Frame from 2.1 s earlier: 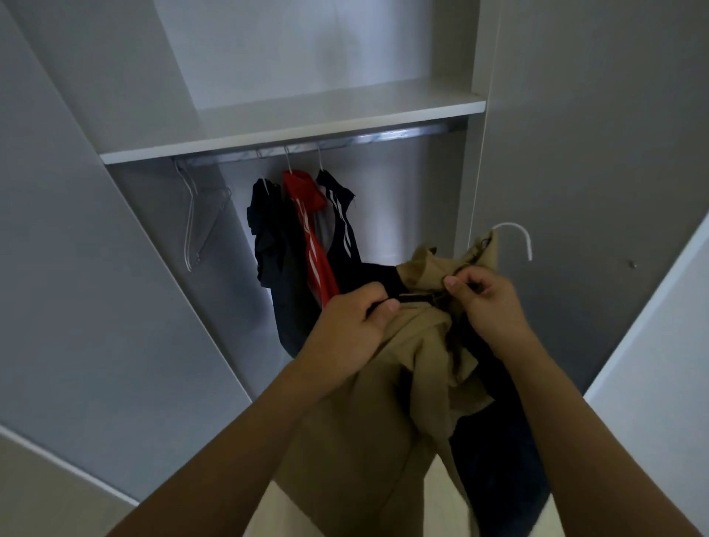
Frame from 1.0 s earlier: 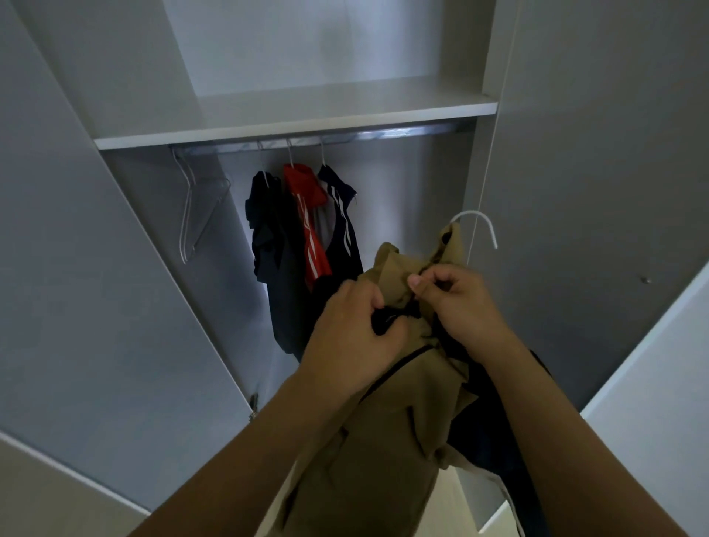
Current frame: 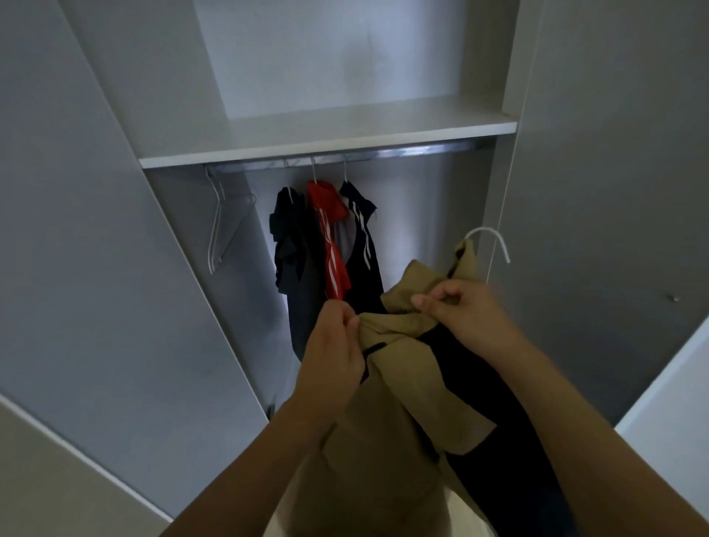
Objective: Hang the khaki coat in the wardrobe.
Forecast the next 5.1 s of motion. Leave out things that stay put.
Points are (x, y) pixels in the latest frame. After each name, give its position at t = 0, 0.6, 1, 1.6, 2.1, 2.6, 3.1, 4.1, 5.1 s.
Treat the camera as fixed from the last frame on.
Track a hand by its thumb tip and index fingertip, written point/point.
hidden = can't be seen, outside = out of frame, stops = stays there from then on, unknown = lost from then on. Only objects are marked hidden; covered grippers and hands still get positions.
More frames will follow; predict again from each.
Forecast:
khaki and black coat: (421, 399) (408, 418) (406, 404) (404, 393) (405, 393) (408, 391) (400, 406) (406, 398) (416, 386)
white clothes hanger: (485, 231) (430, 269) (455, 248) (475, 260) (480, 254) (513, 252) (468, 244) (458, 252) (508, 238)
left hand: (351, 314)/(354, 323) (360, 308)/(368, 311) (366, 321)/(368, 320) (374, 348)/(376, 347) (380, 331)/(380, 350) (392, 334)/(402, 330) (372, 310)/(375, 304) (365, 305)/(368, 306) (412, 360)/(401, 382)
right hand: (410, 296)/(419, 308) (386, 351)/(362, 337) (394, 332)/(406, 334) (409, 309)/(409, 312) (413, 306)/(415, 311) (424, 301)/(424, 304) (401, 305)/(431, 335) (396, 312)/(399, 332) (441, 274)/(429, 283)

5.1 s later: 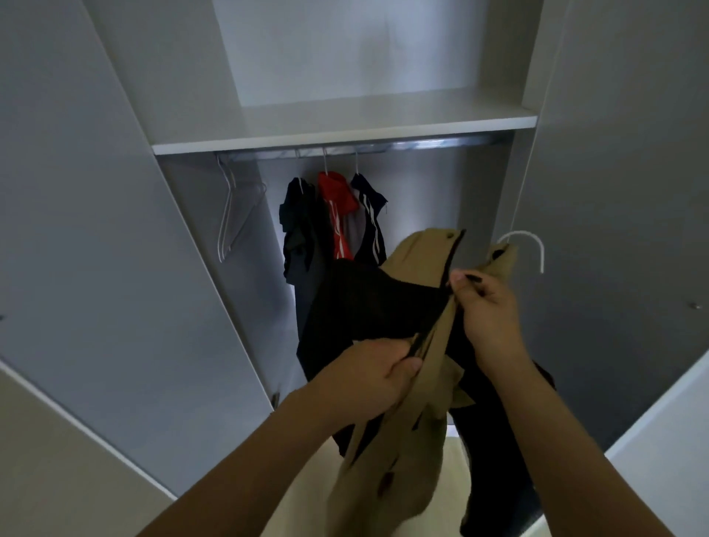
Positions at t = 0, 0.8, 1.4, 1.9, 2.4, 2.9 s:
khaki and black coat: (421, 382) (405, 374) (382, 339) (376, 329) (395, 326) (419, 340)
white clothes hanger: (523, 235) (452, 210) (450, 188) (437, 159) (420, 141) (434, 136)
left hand: (418, 355)/(407, 377) (370, 291)/(363, 302) (356, 258)/(349, 271) (348, 245)/(339, 250) (387, 256)/(350, 259) (412, 313)/(410, 314)
right hand: (451, 270)/(439, 279) (416, 264)/(405, 280) (416, 259)/(415, 260) (394, 232)/(395, 233) (381, 202)/(394, 214) (406, 196)/(425, 202)

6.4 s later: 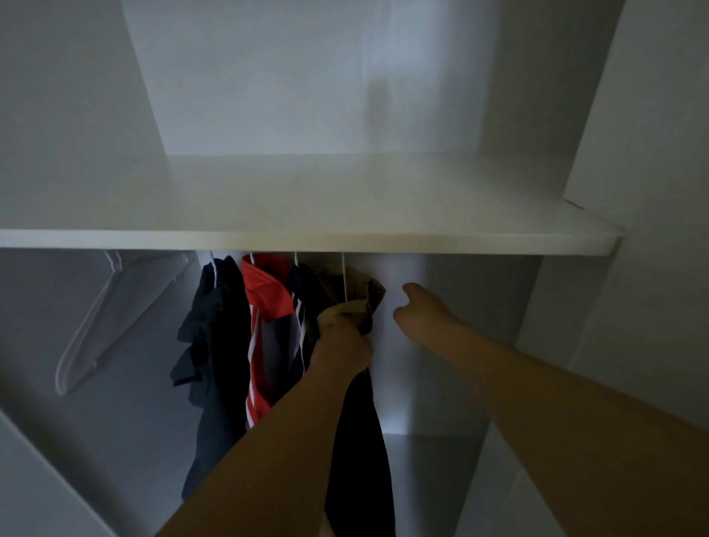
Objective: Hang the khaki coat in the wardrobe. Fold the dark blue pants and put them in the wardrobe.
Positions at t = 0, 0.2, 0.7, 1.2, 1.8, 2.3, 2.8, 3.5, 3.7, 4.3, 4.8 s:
khaki and black coat: (357, 415) (358, 459) outside outside hidden hidden hidden hidden hidden hidden hidden
left hand: (357, 336)/(345, 322) (366, 318)/(358, 304) (430, 365)/(426, 322) unknown
right hand: (397, 309)/(407, 281) (410, 325)/(420, 284) (557, 469)/(569, 366) unknown

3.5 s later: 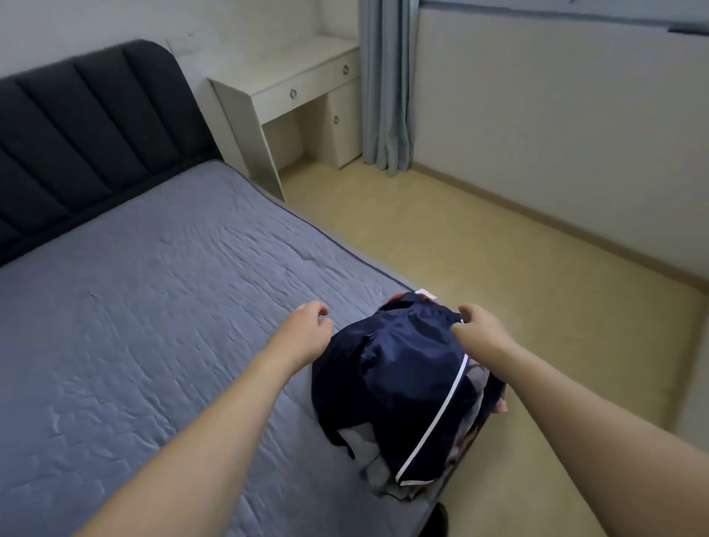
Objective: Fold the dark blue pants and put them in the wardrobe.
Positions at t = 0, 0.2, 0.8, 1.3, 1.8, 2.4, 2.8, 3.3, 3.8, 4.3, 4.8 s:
dark blue pants with white stripes: (399, 382) (399, 382) (418, 373) (407, 360) (243, 424) outside outside outside (118, 518) (107, 518) outside
left hand: (324, 319)/(324, 314) (373, 299)/(374, 303) (410, 301)/(405, 298) (378, 288)/(366, 282) (45, 460)/(23, 464) unknown
right hand: (460, 330)/(451, 319) (467, 312)/(462, 313) (442, 322)/(453, 331) (434, 284)/(434, 281) (214, 369)/(215, 377) outside outside (47, 452)/(50, 424) (151, 498)/(149, 475) (147, 493)/(145, 470) (203, 497)/(215, 481)

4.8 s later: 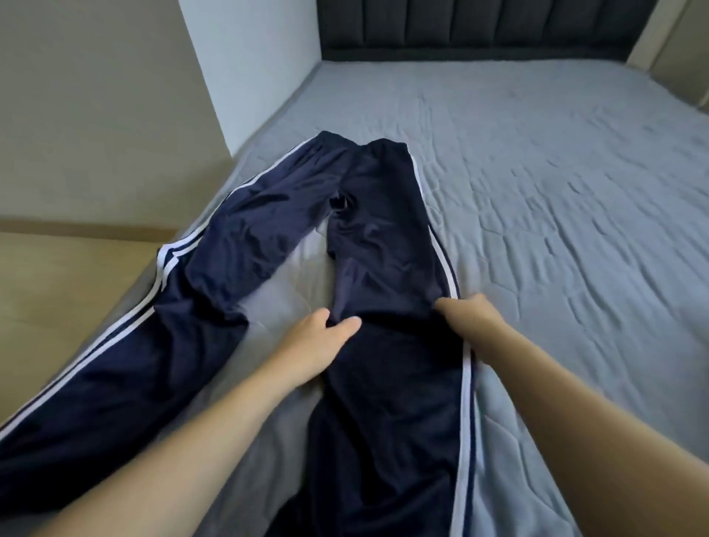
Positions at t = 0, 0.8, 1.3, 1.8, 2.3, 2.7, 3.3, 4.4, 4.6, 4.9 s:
dark blue pants with white stripes: (354, 293) (348, 401) (278, 444) (137, 484) outside hidden outside (413, 417) (387, 325) (379, 273)
left hand: (354, 314)/(336, 332) (115, 455)/(136, 401) (151, 488)/(104, 451) outside outside outside outside (363, 339)/(350, 310) (344, 260)/(336, 250) (335, 184)/(319, 188)
right hand: (438, 305)/(455, 309) outside (358, 516)/(374, 520) outside outside outside outside (435, 353)/(451, 341) (396, 290)/(408, 279) (389, 246)/(408, 250)

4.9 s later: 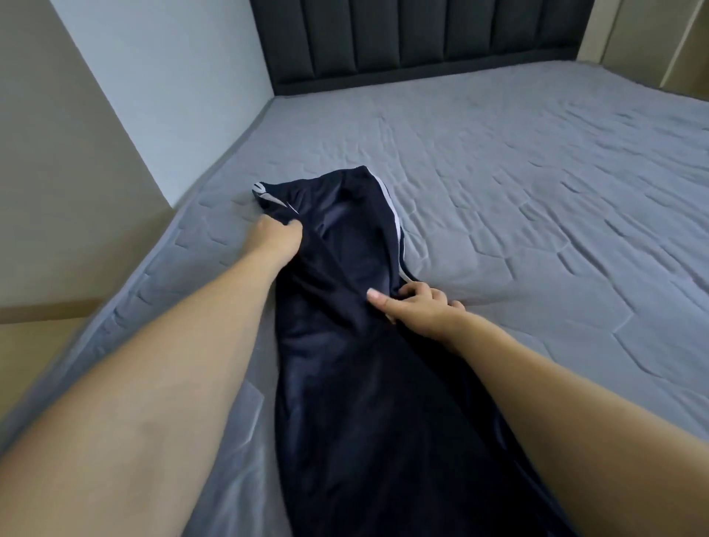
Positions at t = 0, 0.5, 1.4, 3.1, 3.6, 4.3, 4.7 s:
dark blue pants with white stripes: (354, 343) (370, 327) (417, 370) hidden hidden outside (383, 439)
left hand: (289, 224)/(271, 231) (321, 154)/(312, 160) (421, 368)/(389, 320) unknown
right hand: (365, 297)/(392, 293) (427, 278)/(415, 278) (445, 292)/(447, 302) unknown

